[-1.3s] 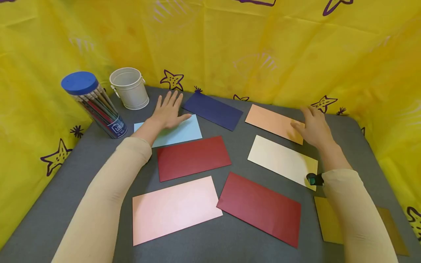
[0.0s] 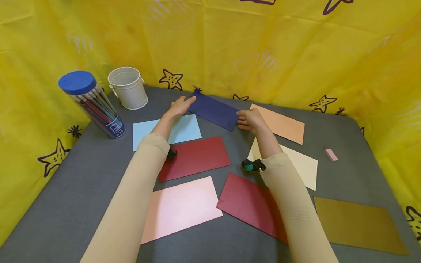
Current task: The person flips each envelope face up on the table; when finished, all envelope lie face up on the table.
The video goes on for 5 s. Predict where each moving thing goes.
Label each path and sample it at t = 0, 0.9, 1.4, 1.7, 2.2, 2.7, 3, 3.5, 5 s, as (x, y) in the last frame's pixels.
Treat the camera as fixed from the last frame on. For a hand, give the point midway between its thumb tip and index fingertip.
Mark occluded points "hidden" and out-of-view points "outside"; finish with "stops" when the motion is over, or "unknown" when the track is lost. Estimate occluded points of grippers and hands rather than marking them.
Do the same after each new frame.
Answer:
navy blue envelope: (213, 111) (216, 103) (215, 97) (212, 98) (210, 103) stops
left hand: (187, 96) (182, 96) (179, 93) (178, 93) (179, 96) (179, 101) (178, 103) (177, 104) (171, 113)
right hand: (238, 111) (244, 104) (244, 100) (241, 100) (239, 106) (237, 109) (236, 110) (236, 111) (210, 120)

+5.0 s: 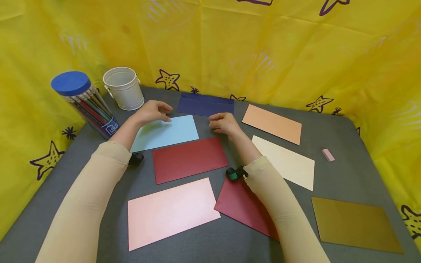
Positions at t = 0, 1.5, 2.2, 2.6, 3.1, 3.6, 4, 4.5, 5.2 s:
light blue envelope: (164, 132) (166, 129) (187, 121) (199, 111) (205, 107) (207, 103) (207, 108) (207, 109) (207, 111)
left hand: (168, 114) (163, 121) (162, 109) (162, 106) (167, 107) (169, 105) (170, 104) (172, 100) (173, 107)
right hand: (207, 121) (193, 126) (215, 120) (229, 115) (236, 114) (238, 110) (237, 110) (237, 109) (235, 115)

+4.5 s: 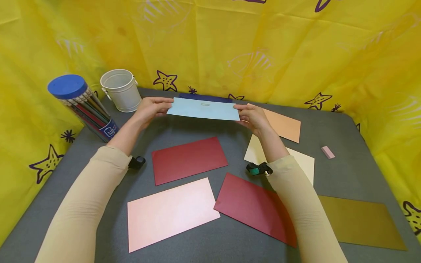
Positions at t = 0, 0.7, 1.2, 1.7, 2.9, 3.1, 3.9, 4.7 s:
left hand: (169, 101) (171, 108) (170, 115) (170, 114) (174, 137) (174, 142) (173, 149) (173, 152)
right hand: (234, 108) (233, 114) (229, 120) (229, 121) (218, 139) (217, 140) (222, 139) (216, 146)

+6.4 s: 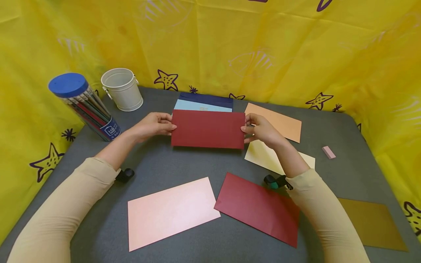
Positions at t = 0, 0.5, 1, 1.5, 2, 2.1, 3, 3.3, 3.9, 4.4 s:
dark red envelope: (208, 129) (208, 121) (205, 117) (203, 121) (202, 125) stops
left hand: (171, 126) (170, 116) (166, 114) (168, 114) (167, 119) (167, 121) (167, 124) (167, 124) (172, 125) (193, 158)
right hand: (239, 126) (241, 121) (240, 122) (237, 125) (233, 129) (232, 131) (227, 129) (227, 130) (223, 131) (211, 154)

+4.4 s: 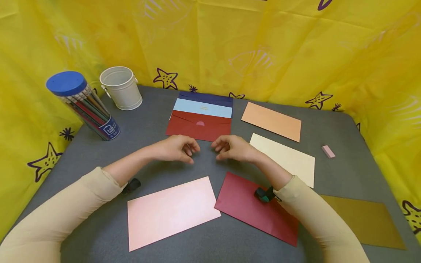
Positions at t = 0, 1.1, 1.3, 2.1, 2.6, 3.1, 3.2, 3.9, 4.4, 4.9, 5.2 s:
light pink envelope: (173, 212) (173, 212) (173, 212) (173, 204) (178, 169) (189, 150) (193, 145) (209, 126) (208, 119) (203, 125) (201, 128)
left hand: (193, 158) (189, 187) (189, 187) (187, 180) (177, 154) (167, 140) (166, 136) (169, 125) (167, 119) (166, 117) (164, 121)
right hand: (212, 153) (204, 187) (204, 188) (203, 177) (209, 152) (221, 138) (225, 135) (244, 125) (243, 122) (238, 130) (236, 134)

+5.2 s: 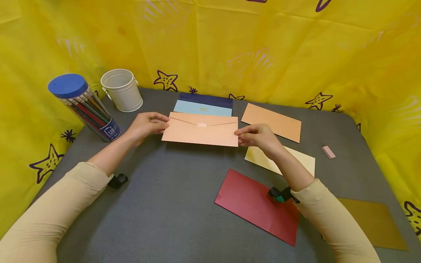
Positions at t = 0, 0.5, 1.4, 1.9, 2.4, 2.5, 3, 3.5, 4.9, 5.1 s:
light pink envelope: (201, 129) (199, 135) (198, 141) stops
peach envelope: (272, 122) (272, 122) (272, 122) (272, 122) (272, 122) (272, 122) (272, 122) (272, 122) (270, 116) (269, 113)
left hand: (165, 122) (164, 129) (163, 136) (163, 136) (173, 125) (178, 123) (213, 119) (236, 109) (238, 112) (237, 108)
right hand: (236, 135) (235, 138) (229, 147) (228, 148) (237, 141) (239, 139) (260, 127) (285, 120) (299, 122) (299, 120)

